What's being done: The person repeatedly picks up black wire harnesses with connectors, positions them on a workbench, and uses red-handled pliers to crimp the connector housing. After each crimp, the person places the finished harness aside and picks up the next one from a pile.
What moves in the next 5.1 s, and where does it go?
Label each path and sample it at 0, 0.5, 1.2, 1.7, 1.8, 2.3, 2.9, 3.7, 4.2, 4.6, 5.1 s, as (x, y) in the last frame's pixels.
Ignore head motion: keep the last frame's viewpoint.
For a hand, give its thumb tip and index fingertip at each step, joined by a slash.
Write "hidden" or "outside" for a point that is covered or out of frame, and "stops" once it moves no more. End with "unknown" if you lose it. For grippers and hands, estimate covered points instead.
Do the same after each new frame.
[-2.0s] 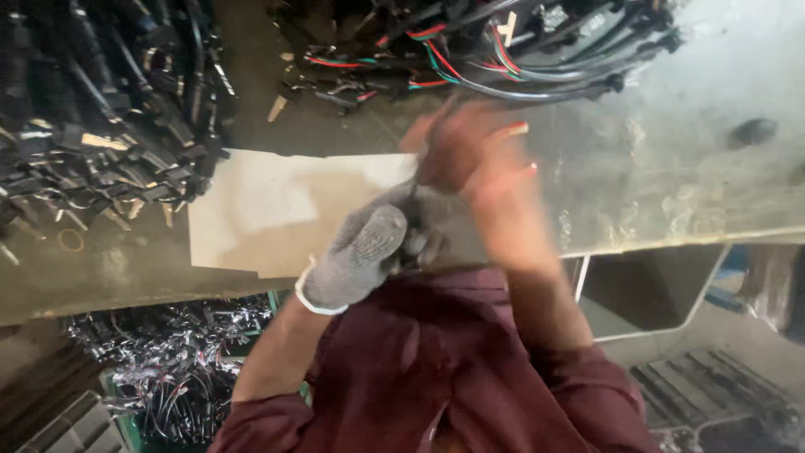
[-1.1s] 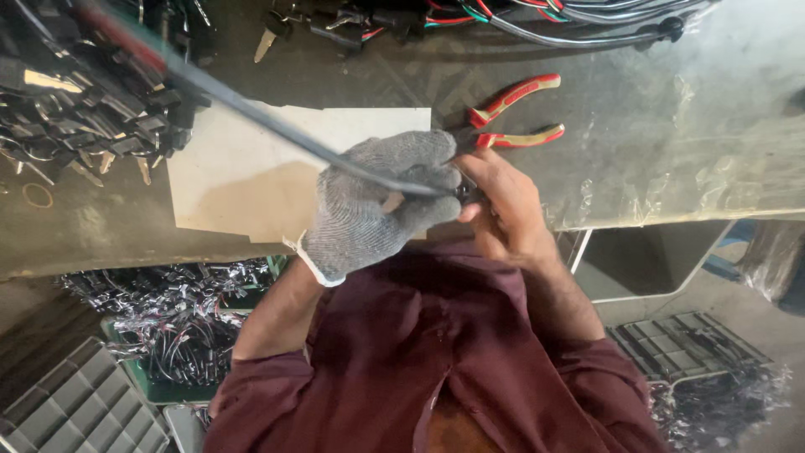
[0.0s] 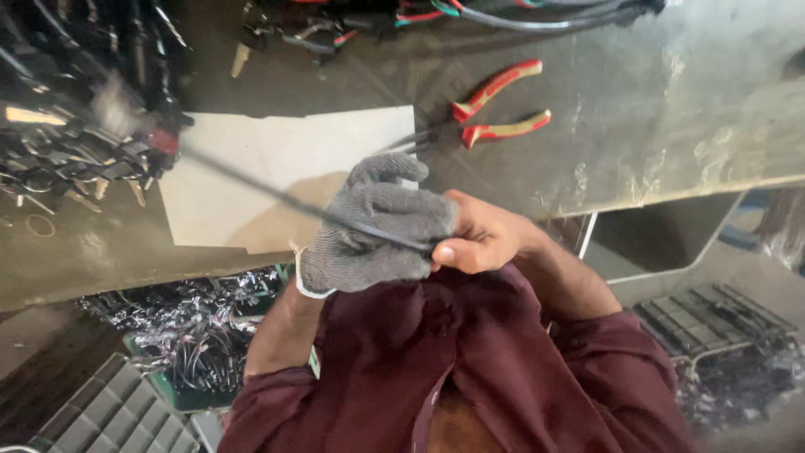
red-handled needle-nose pliers: (474, 123) (474, 123) (540, 136) (449, 192) (448, 190) (444, 202) (453, 200) (434, 185) (458, 125) stops
black wire harness with key switch: (340, 223) (399, 138) (432, 142) (477, 171) (470, 172) (446, 169) (455, 156) (444, 151) hidden hidden hidden
left hand: (426, 268)/(437, 237) (416, 188)/(424, 150) (393, 219)/(411, 192) (408, 238)/(416, 193) (405, 240)/(411, 190) (432, 242)/(393, 171) (409, 217)/(390, 180) (402, 207)/(370, 138) (130, 135)/(26, 86) (365, 138)/(308, 75) (453, 226)/(450, 178)
right hand: (443, 249)/(424, 249) (432, 197)/(435, 155) (525, 154)/(497, 128) (405, 184)/(452, 170) (405, 179)/(453, 166) (418, 201)/(436, 174) (451, 199)/(464, 183) (431, 178)/(430, 152) unknown

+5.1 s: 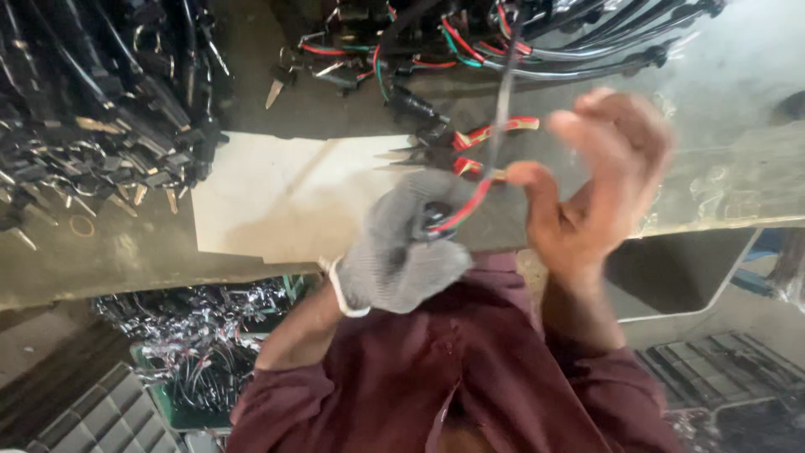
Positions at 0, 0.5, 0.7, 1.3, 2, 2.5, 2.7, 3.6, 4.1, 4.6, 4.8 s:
black wire harness with key switch: (496, 151) (356, 293) (383, 243) (534, 307) (340, 202) (345, 250) (342, 223) (332, 212) (340, 286) (349, 137) (338, 129)
left hand: (455, 242)/(454, 198) (420, 222)/(435, 204) (264, 206)/(314, 186) (525, 322)/(527, 308) (403, 192)/(382, 162) (431, 232)/(411, 186) (429, 226)/(420, 201) (430, 256)/(441, 195) (428, 257)/(428, 235) (381, 191)/(400, 161) (349, 194)/(366, 164)
right hand: (485, 175)/(531, 127) (398, 323)/(375, 306) (415, 264)/(428, 248) (800, 305)/(679, 326) (440, 205)/(431, 165) (454, 218)/(436, 183) (439, 221)/(436, 181) (428, 226)/(408, 209) (442, 259)/(405, 231) (411, 241)/(441, 162) (447, 182)/(479, 134)

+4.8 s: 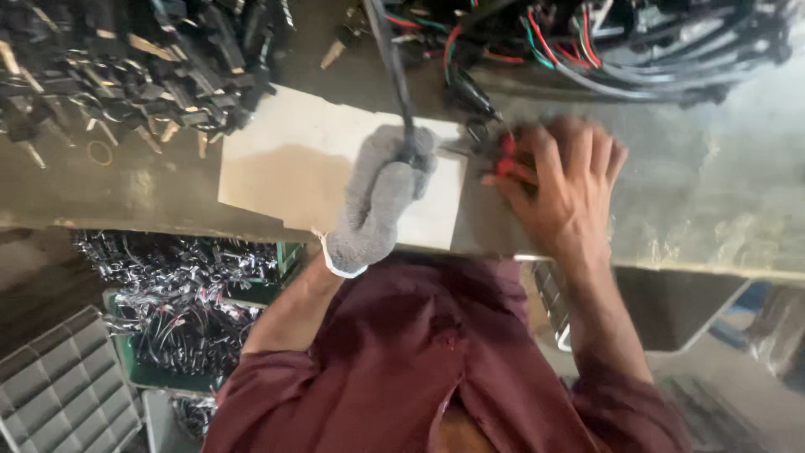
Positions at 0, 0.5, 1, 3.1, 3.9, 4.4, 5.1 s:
red-handled needle-nose pliers: (507, 156) (496, 185) (490, 199) (533, 148) stops
black wire harness with key switch: (402, 101) (539, 168) (530, 160) hidden hidden hidden hidden
black wire harness with key switch: (457, 28) (457, 28) (457, 28) hidden (432, 298) (489, 186) (470, 128)
left hand: (400, 169)/(421, 142) (435, 225)/(455, 169) (441, 227)/(442, 158) (414, 100)/(394, 12) (415, 188)/(430, 165) (467, 245)/(480, 228) (441, 192)/(475, 172)
right hand: (485, 179)/(530, 137) (490, 179)/(487, 161) (449, 186)/(488, 180) unknown

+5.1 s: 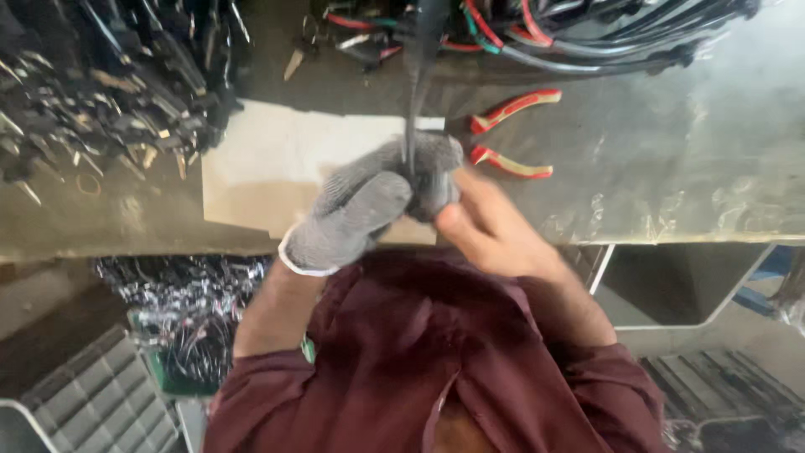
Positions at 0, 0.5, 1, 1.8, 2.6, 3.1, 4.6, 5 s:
red-handled needle-nose pliers: (484, 140) (484, 140) (484, 140) (484, 140) (484, 140) (484, 140) (470, 189) (466, 196)
black wire harness with key switch: (413, 126) (347, 207) (358, 173) (346, 164) (339, 252) (367, 109) (473, 142) (476, 142)
left hand: (400, 192)/(436, 168) (435, 213)/(419, 186) (448, 219)/(441, 166) (426, 199)/(406, 147) (430, 277)/(443, 244) (387, 152)/(402, 123) (430, 212)/(405, 161) (413, 194)/(403, 167)
right hand: (450, 195)/(439, 144) (454, 201)/(447, 162) (455, 203)/(455, 169) (430, 202)/(435, 163) (437, 267)/(422, 260) (411, 234)/(449, 138) (464, 193)/(482, 177) (450, 204)/(467, 181)

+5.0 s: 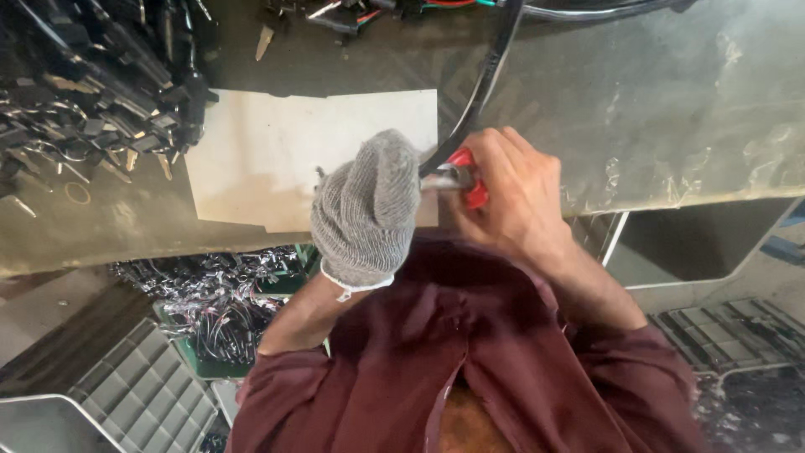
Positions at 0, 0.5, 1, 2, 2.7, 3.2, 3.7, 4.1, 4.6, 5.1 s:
red-handled needle-nose pliers: (463, 179) (469, 183) (468, 129) stops
black wire harness with key switch: (473, 113) (502, 142) hidden hidden hidden hidden hidden hidden hidden hidden
black wire harness with key switch: hidden hidden hidden (390, 313) (549, 298) (389, 91) (340, 198) (337, 167) (338, 185) (373, 126)
left hand: (409, 177)/(394, 149) (438, 237)/(436, 150) unknown
right hand: (450, 183)/(466, 157) (442, 171)/(459, 147) (532, 49)/outside (425, 304)/(404, 274) outside/(690, 343) (439, 189)/(425, 96) (448, 189)/(441, 145) (455, 196)/(445, 152) (447, 195)/(419, 174) (437, 205)/(422, 155)

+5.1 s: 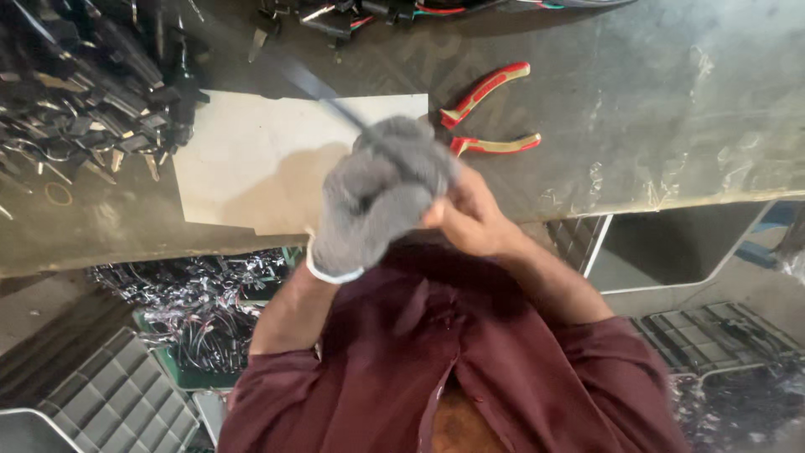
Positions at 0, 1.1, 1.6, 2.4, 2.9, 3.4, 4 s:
red-handled needle-nose pliers: (459, 132) (460, 183) (456, 183) (460, 180) (437, 160) (469, 141) (469, 141)
black wire harness with key switch: (365, 128) (493, 147) (455, 133) (475, 121) (470, 104) (328, 88) (106, 62)
left hand: (427, 197)/(432, 190) (417, 228)/(418, 185) (440, 220)/(400, 145) (431, 221)/(406, 140) (421, 191)/(386, 108) (91, 68)/outside (427, 203)/(449, 176)
right hand: (428, 207)/(413, 159) (424, 172)/(470, 154) (440, 184)/(466, 159) (443, 177)/(471, 165) (430, 164)/(447, 137) (584, 25)/outside (540, 148)/(488, 140)

